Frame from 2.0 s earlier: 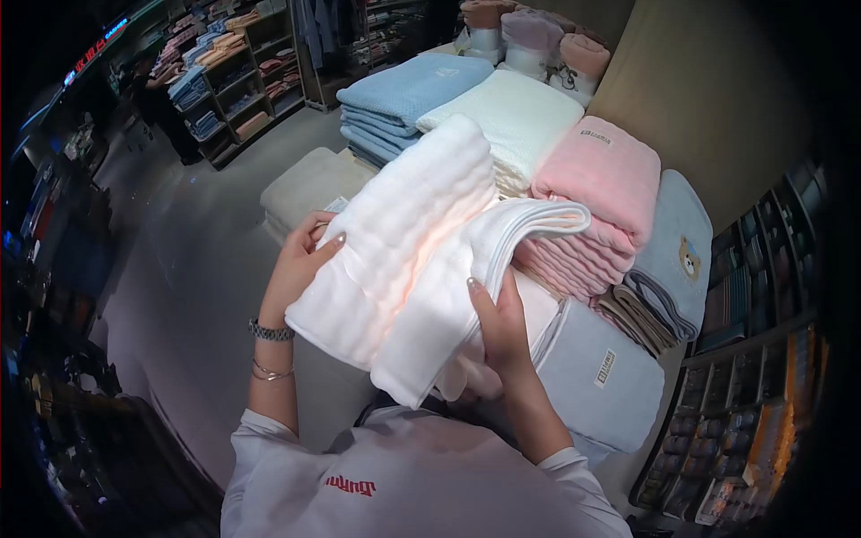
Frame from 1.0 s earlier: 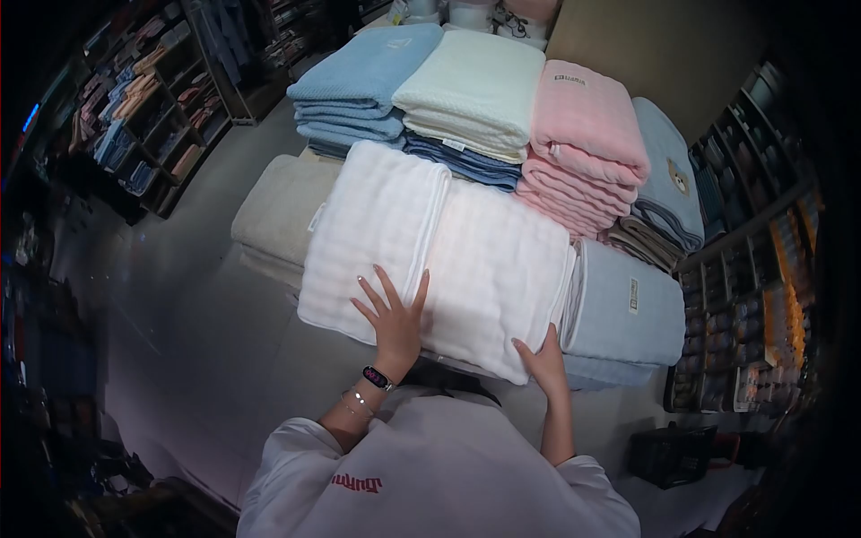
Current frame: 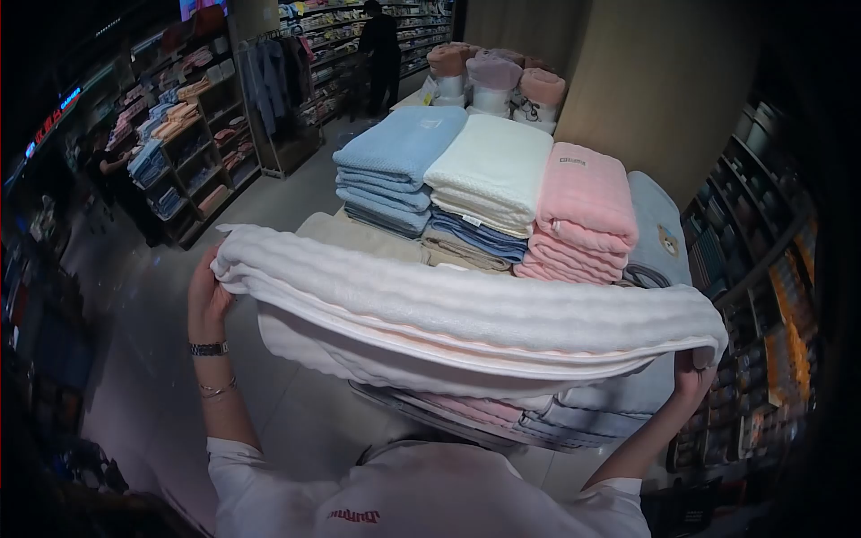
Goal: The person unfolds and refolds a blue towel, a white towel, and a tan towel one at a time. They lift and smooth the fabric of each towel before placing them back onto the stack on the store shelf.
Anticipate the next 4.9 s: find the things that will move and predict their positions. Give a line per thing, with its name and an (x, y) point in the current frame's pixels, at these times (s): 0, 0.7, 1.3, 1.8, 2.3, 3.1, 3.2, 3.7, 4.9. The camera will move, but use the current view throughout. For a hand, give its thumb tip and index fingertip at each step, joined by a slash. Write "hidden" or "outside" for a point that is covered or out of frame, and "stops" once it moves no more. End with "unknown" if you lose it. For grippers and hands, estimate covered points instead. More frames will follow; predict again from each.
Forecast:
white ribbed towel: (464, 320) (459, 329) (454, 331) (471, 328) (528, 221) (491, 241) (490, 248) (486, 267) (496, 261)
left hand: (218, 248)/(236, 229) (301, 339)/(300, 327) (298, 343)/(295, 341) (292, 335)/(298, 334) (311, 107)/(321, 109) (284, 291)/(291, 286) (282, 316)/(289, 311) (323, 330)/(329, 331) (313, 340)/(308, 331)
right hand: (714, 341)/(706, 324) (609, 406)/(611, 400) (600, 431)/(613, 418) (611, 432)/(605, 433) (727, 206)/(717, 198) (626, 205)/(631, 200) (633, 207)/(637, 200) (544, 379)/(549, 360) (600, 424)/(602, 422)

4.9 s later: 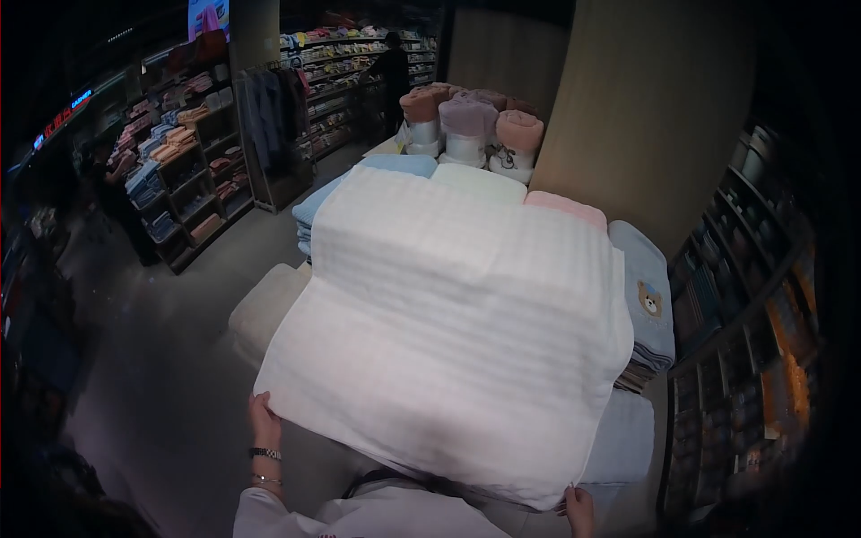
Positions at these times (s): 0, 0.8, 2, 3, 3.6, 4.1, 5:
white ribbed towel: (451, 325) (422, 328) (318, 107) (278, 497) (329, 471) (417, 391) (413, 384)
left hand: (265, 392)/(261, 382) (258, 398)/(266, 397) (120, 68)/(132, 59) (115, 400)/(128, 393) (122, 402)/(133, 392) (287, 285)/(288, 284) (314, 291)/(311, 276)
right hand: (560, 492)/(566, 488) (544, 496)/(544, 489) unknown

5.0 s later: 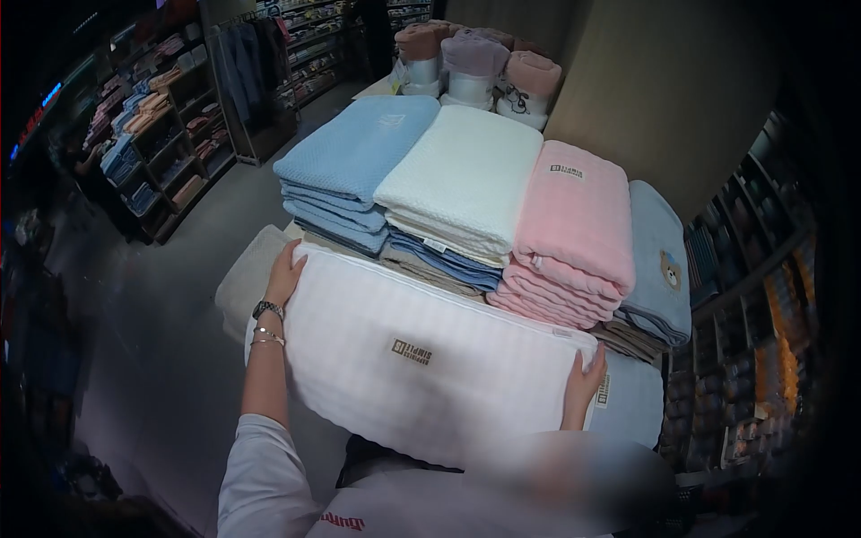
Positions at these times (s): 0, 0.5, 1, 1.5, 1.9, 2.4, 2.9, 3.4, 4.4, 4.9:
white ribbed towel: (424, 360) (414, 359) (410, 345) (409, 356) (420, 359) (412, 362) (388, 356) (374, 351) (242, 444) (389, 347)
left hand: (305, 259)/(300, 241) (288, 264)/(281, 255) (289, 220)/(277, 216) (298, 239)/(298, 230) (292, 243)/(298, 235) (292, 240)/(297, 235) (260, 309)/(257, 291) (251, 354)/(258, 356) (104, 306)/(133, 293) (302, 263)/(304, 246)
right hand: (580, 354)/(602, 343) (583, 359)/(593, 351) (608, 345)/(622, 356) (590, 355)/(607, 354) (574, 442)/(585, 444) (550, 470)/(552, 458) (551, 449)/(558, 442) (584, 415)/(580, 402) outside/(650, 534) (525, 360)/(557, 357)

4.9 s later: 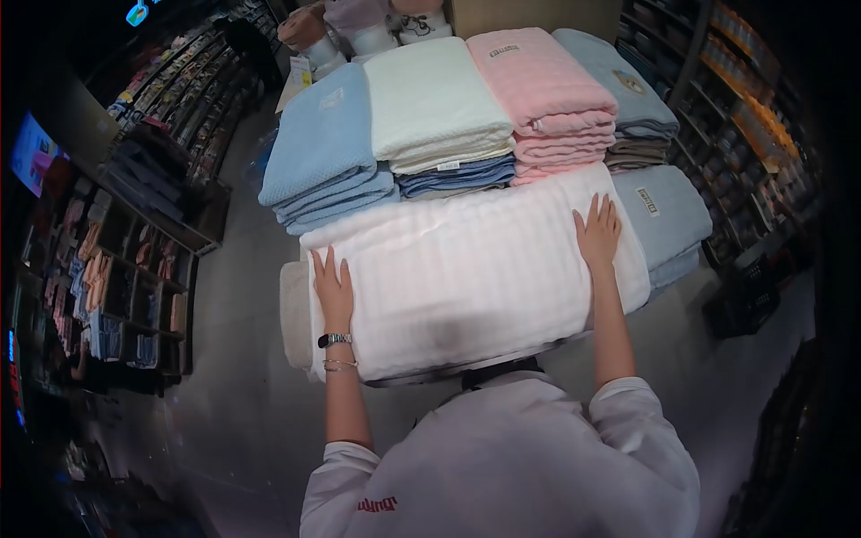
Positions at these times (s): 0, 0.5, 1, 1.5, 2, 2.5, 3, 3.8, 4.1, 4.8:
white ribbed towel: (471, 276) (477, 274) (459, 283) (457, 282) (442, 347) (400, 280) (480, 298) (441, 312) (438, 313) (437, 305)
left hand: (343, 264)/(333, 250) (325, 360)/(310, 356) (327, 368)/(316, 362) (335, 378)/(321, 367) (229, 390)/(236, 366) (155, 311)/(158, 288) (348, 397)/(353, 390) (378, 347)/(349, 327) (433, 237)/(411, 224) (424, 231)/(424, 209)
right hand: (577, 213)/(598, 195) (649, 287)/(650, 286) (640, 287)/(632, 278) (630, 282)/(630, 271) (744, 247)/(727, 219) (773, 168)/(757, 148) (651, 294)/(641, 290) (481, 379)/(470, 363) (482, 392)/(472, 386) (482, 313)/(470, 285)

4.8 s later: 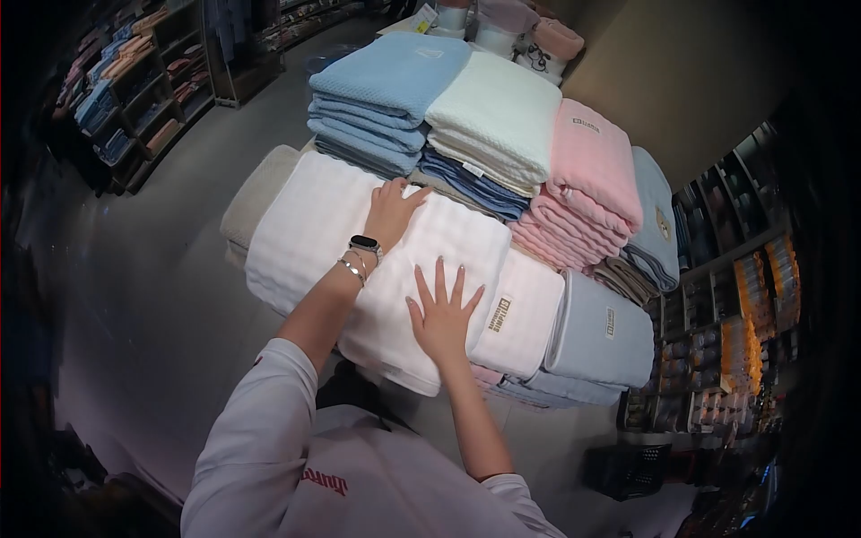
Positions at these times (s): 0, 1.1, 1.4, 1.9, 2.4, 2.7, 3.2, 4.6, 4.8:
white ribbed towel: (381, 266) (370, 263) (391, 269) (433, 287) (435, 292) (435, 292) (435, 302) (486, 280) (482, 279)
left hand: (416, 201)/(431, 185) (263, 300)/(260, 289) (330, 293)/(320, 270) (431, 378)/(425, 380) (434, 397)/(436, 392) (407, 368)/(414, 356) (385, 340)/(377, 306) (433, 269)/(424, 239) (423, 255)/(399, 233)

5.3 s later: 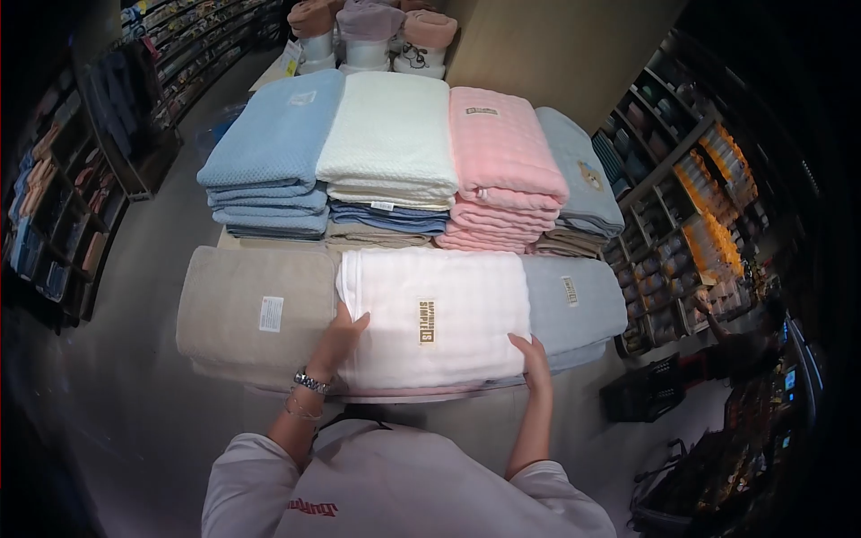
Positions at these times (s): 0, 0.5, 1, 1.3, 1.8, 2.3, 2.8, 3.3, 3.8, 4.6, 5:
white ribbed towel: (433, 316) (464, 251) (447, 294) (434, 300) (469, 288) stops
blue towel with bear patch: (583, 172) (583, 172) (583, 172) (583, 172) (583, 172) (583, 172) (583, 172) (583, 172) (583, 172) (589, 173) (543, 116)
left hand: (365, 321)/(355, 300) (372, 236)/(370, 210) (394, 261)/(381, 219) (416, 283)/(420, 256) (482, 299)/(500, 265) (500, 296)/(510, 271) (569, 261)/(574, 247) (610, 226)/(624, 221) (612, 215)/(636, 214) (623, 164)/(638, 150) (560, 103)/(530, 88)
right hand: (513, 336)/(511, 330) (574, 275)/(575, 267) (522, 294)/(548, 283) (476, 278)/(489, 257) (557, 319)/(557, 304) (594, 302)/(596, 290) (585, 290)/(594, 274) stops

